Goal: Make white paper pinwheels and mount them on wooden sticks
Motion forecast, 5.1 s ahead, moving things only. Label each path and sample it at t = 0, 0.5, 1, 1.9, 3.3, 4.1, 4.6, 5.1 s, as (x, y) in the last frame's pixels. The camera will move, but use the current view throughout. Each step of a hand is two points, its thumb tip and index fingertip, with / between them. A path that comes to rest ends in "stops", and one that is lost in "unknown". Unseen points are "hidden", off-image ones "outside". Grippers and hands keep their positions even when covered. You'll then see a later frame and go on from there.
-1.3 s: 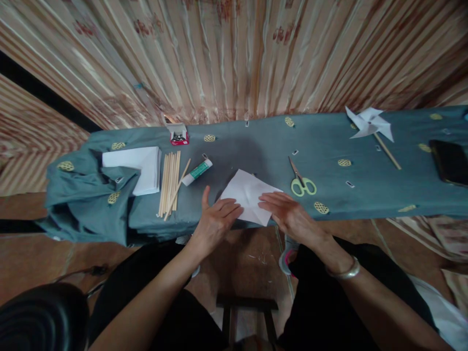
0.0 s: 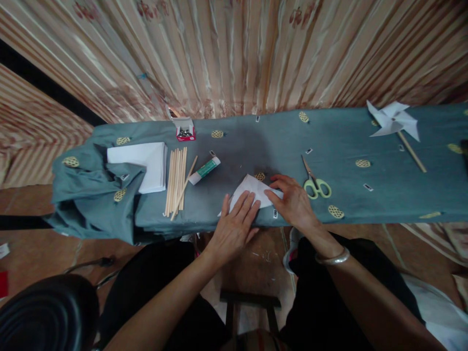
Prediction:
left hand: (257, 227)/(259, 203) (256, 226)/(259, 202) (256, 225)/(258, 202) (254, 228)/(258, 202) (241, 232)/(250, 209) (214, 237)/(217, 215) (237, 200)/(231, 179) (248, 197)/(241, 205)
right hand: (267, 189)/(267, 190) (267, 189)/(267, 190) (266, 188)/(266, 190) (265, 191)/(264, 179) (278, 201)/(282, 182) (278, 202)/(276, 190) (287, 194)/(285, 194) (298, 185)/(298, 173)

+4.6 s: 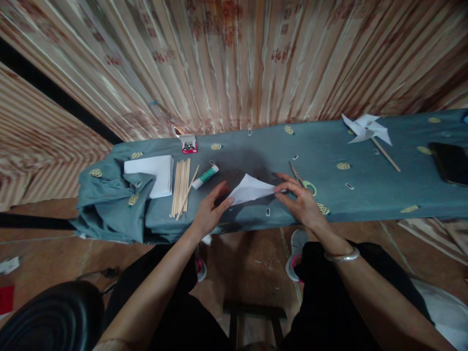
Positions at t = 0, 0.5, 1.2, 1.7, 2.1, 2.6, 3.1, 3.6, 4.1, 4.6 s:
white square paper sheet: (251, 190) (252, 188) (254, 178) (238, 170) (229, 162) (227, 163) (232, 163) (228, 159) (223, 157) (229, 160)
green-handled scissors: (301, 182) (301, 182) (301, 182) (298, 182) (301, 186) (296, 187) (277, 188) (275, 190) (266, 196) (261, 205)
left hand: (232, 199)/(227, 183) (241, 196)/(236, 204) (236, 183)/(235, 187) (220, 175)/(220, 172) (210, 169)/(211, 169) (208, 170)/(208, 170) (213, 170)/(212, 168) (212, 170)/(212, 169) (207, 169)/(207, 172) (212, 172)/(212, 172)
right hand: (276, 193)/(274, 194) (282, 184)/(282, 174) (270, 179)/(268, 175) (299, 191)/(300, 181) (303, 194)/(307, 188) (301, 197)/(302, 190) (281, 198)/(279, 189) (280, 195)/(276, 195) (277, 195)/(257, 200) (264, 216)/(250, 210)

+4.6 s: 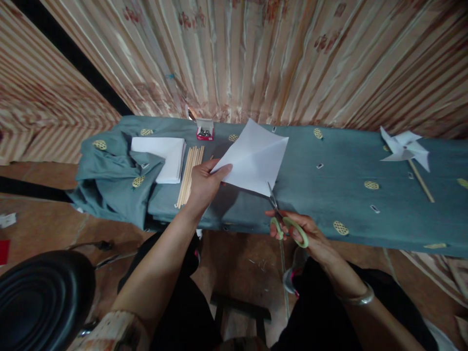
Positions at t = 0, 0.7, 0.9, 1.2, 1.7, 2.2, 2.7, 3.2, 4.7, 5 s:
white square paper sheet: (254, 157) (257, 162) (257, 161) (256, 162) (256, 161) (255, 162) (260, 167) (264, 171) stops
left hand: (233, 166)/(231, 166) (236, 170)/(235, 167) (236, 170)/(236, 168) (236, 170)/(234, 167) (235, 170)/(234, 170) (235, 170)/(234, 168) (239, 174)/(239, 175) (242, 176)/(241, 178) (247, 180)/(244, 184) (247, 181)/(244, 186)
right hand: (286, 229)/(266, 216) (285, 228)/(264, 216) (284, 228)/(264, 216) (278, 228)/(264, 216) (276, 226)/(263, 217) stops

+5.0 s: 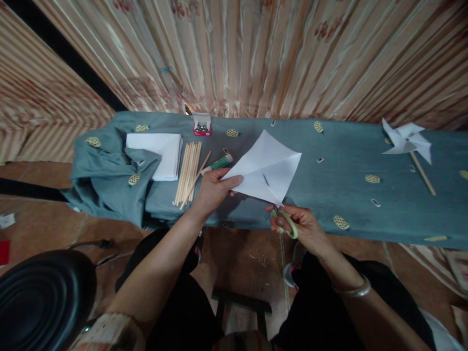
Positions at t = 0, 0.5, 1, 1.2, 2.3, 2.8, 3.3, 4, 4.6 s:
white square paper sheet: (265, 167) (265, 168) (266, 171) (254, 159) (291, 171) (258, 168) (236, 151) (245, 158) (245, 159)
green-handled scissors: (279, 208) (278, 208) (276, 210) (280, 217) (329, 172) (294, 177) (271, 218) (270, 215) (269, 213)
left hand: (246, 176)/(242, 182) (247, 178)/(242, 182) (245, 178)/(241, 181) (235, 171)/(232, 173) (258, 181)/(258, 167) (259, 183)/(254, 173) (243, 165)/(235, 160) (252, 173)/(245, 161) (251, 175)/(244, 160)
right hand: (274, 219)/(264, 213) (272, 219)/(264, 215) (270, 222)/(262, 215) (279, 234)/(270, 225) (301, 183)/(309, 173) (272, 190)/(278, 181) (264, 233)/(260, 225) (265, 225)/(260, 226) (264, 225)/(260, 225)

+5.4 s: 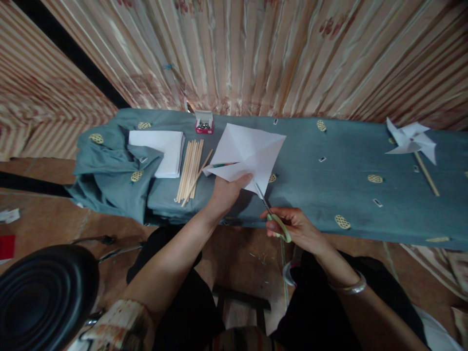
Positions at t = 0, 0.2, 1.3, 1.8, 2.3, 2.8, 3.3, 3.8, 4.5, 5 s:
white square paper sheet: (247, 157) (249, 158) (251, 157) (256, 160) (256, 161) (257, 164) (260, 167) stops
left hand: (253, 175)/(245, 164) (254, 177)/(246, 168) (252, 177)/(247, 163) (256, 180)/(253, 166) (256, 180)/(251, 165) (259, 183)/(253, 170) (261, 186)/(256, 175) stops
right hand: (263, 225)/(261, 222) (263, 225)/(261, 222) (262, 228)/(261, 220) (262, 224)/(259, 216) (261, 225)/(260, 216) (262, 222)/(261, 218) (263, 220)/(258, 212) (263, 220)/(259, 213) stops

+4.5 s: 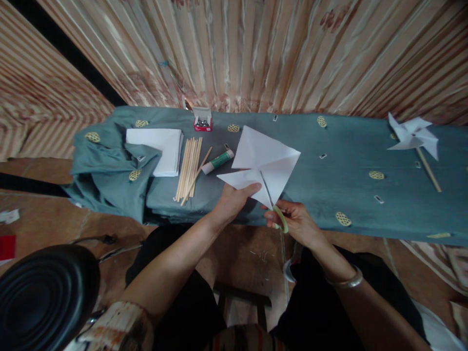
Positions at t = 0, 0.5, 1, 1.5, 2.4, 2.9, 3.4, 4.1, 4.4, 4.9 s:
white square paper sheet: (260, 166) (260, 165) (260, 163) (250, 156) (282, 184) (282, 188) (288, 164) (250, 156) (244, 149) (247, 150)
green-handled scissors: (273, 205) (273, 205) (272, 207) (316, 191) (327, 171) (322, 174) (333, 172) (302, 184) (276, 210) (271, 209)
left hand: (262, 185)/(255, 176) (261, 185)/(257, 176) (259, 183)/(253, 173) (253, 174)/(246, 168) (262, 194)/(258, 201) (264, 198)/(263, 198) (267, 178)/(268, 177) (236, 160)/(236, 153) (229, 154)/(228, 145) (233, 156)/(234, 150)
right hand: (262, 215)/(259, 213) (262, 216)/(258, 214) (261, 222)/(258, 214) (313, 201)/(298, 199) (311, 178)/(310, 172) (301, 186)/(306, 175) (309, 173)/(317, 172) (289, 191)/(284, 187) (278, 224)/(262, 218) (271, 220)/(257, 217)

